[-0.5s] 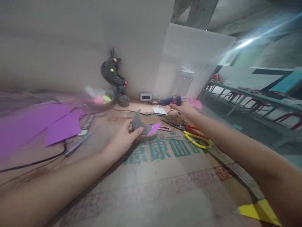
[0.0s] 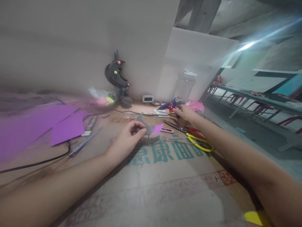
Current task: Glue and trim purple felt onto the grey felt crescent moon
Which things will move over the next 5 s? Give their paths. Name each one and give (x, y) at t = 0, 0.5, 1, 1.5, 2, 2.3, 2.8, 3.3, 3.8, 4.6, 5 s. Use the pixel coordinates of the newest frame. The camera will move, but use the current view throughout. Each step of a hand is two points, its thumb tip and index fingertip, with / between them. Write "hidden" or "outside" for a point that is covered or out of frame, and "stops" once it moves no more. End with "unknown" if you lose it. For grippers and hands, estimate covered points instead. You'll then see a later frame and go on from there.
grey felt crescent moon with purple piece: (147, 129) (145, 126) (151, 135) (149, 130) (149, 128) (148, 129) (150, 131) (147, 129) (151, 125) stops
left hand: (147, 129)/(143, 128) (144, 126)/(144, 126) (156, 143)/(153, 136) (153, 140)/(150, 135) (147, 131)/(147, 132) (144, 130)/(146, 130) (147, 131)/(147, 132) (143, 128)/(144, 128) (150, 133)/(151, 127) (144, 127)/(150, 130) (147, 130)/(149, 130)
right hand: (173, 109)/(175, 110) (149, 148)/(148, 146) (161, 138)/(158, 139) (164, 128)/(164, 131) (161, 131)/(160, 134) (160, 135)/(160, 138) (160, 131)/(159, 134) (158, 137)/(162, 145) (157, 137)/(155, 142) (155, 142)/(154, 148) (155, 142)/(160, 152)

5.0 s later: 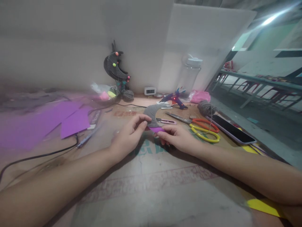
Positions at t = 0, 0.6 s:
left hand: (147, 122)/(150, 122) (150, 118)/(146, 127)

